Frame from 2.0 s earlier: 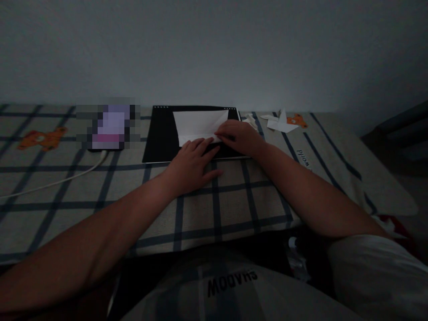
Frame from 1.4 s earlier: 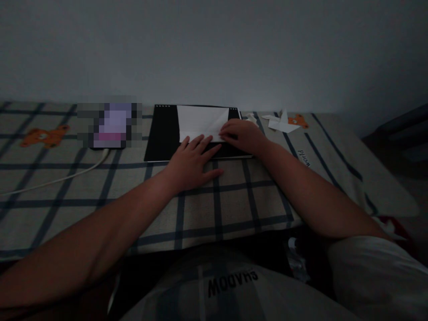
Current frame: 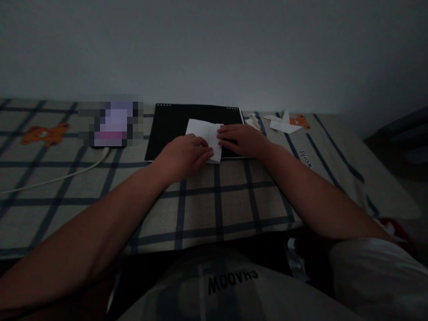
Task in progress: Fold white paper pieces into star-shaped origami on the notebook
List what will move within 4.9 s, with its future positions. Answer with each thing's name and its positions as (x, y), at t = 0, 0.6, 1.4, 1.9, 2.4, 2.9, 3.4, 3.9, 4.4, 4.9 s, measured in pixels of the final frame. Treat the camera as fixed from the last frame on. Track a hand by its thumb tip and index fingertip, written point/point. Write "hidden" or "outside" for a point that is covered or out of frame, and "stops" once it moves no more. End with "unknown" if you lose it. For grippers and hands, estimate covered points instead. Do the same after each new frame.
left hand: (212, 153)/(211, 154) (206, 154)/(209, 141) (205, 153)/(210, 139) (205, 153)/(210, 139) (206, 153)/(210, 139) (206, 153)/(212, 140) (206, 153)/(212, 141) (206, 153)/(212, 141) (203, 150)/(212, 139) (203, 149)/(210, 139)
right hand: (220, 143)/(214, 140) (216, 146)/(209, 139) (219, 147)/(206, 126) (217, 148)/(204, 126) (215, 148)/(205, 127) (213, 148)/(204, 127) (215, 145)/(206, 132) stops

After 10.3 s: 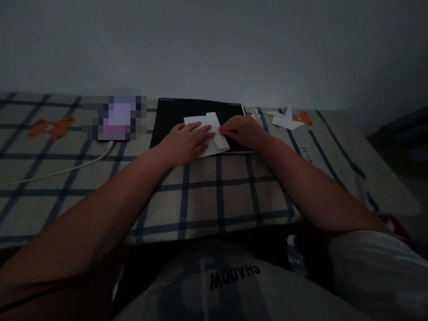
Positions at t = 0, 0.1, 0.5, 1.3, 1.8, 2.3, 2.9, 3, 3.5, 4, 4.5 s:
right hand: (221, 132)/(217, 134) (221, 131)/(217, 133) (220, 131)/(213, 129) (219, 130)/(213, 124) (224, 143)/(216, 133) (225, 146)/(216, 134) (225, 149)/(216, 134) (224, 154)/(216, 134) (226, 140)/(218, 139) stops

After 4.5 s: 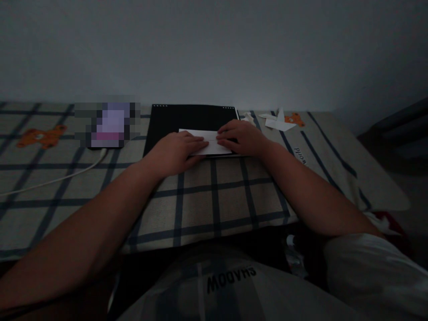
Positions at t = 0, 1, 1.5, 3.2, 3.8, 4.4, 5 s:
white paper sheet: (205, 143) (207, 126) (204, 130) stops
left hand: (201, 156)/(207, 144) (191, 138)/(186, 116) unknown
right hand: (217, 143)/(215, 142) (222, 137)/(220, 133) (220, 136)/(226, 138) unknown

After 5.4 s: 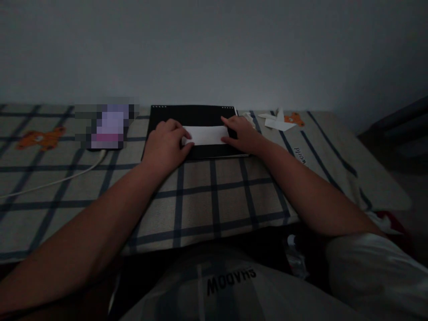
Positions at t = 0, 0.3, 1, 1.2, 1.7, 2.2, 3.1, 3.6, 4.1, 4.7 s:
white paper sheet: (205, 136) (208, 137) (202, 135) (204, 136) (205, 137) (203, 140) (210, 138) (215, 142) stops
left hand: (191, 142)/(190, 139) (191, 143)/(189, 119) (195, 141)/(180, 100) (194, 146)/(196, 129) (196, 144)/(198, 139) (185, 132)/(190, 125) (201, 155)/(205, 148) (208, 162)/(213, 148) stops
right hand: (223, 138)/(217, 119) (225, 134)/(219, 127) (225, 139)/(221, 139) (227, 142)/(222, 142) (225, 143)/(221, 145) (226, 141)/(220, 140) (222, 132)/(220, 111) (218, 132)/(211, 114) (224, 138)/(217, 125) (221, 137)/(211, 116)

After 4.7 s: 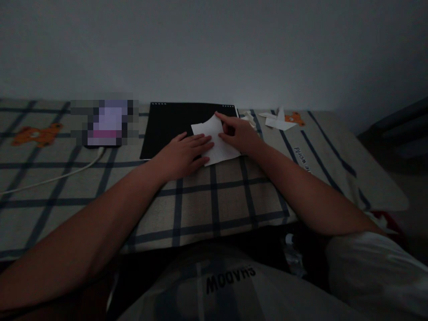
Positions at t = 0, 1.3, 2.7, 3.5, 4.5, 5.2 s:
left hand: (207, 158)/(215, 145) (209, 160)/(205, 140) (209, 160)/(208, 137) stops
right hand: (221, 136)/(211, 115) (211, 141)/(203, 131) stops

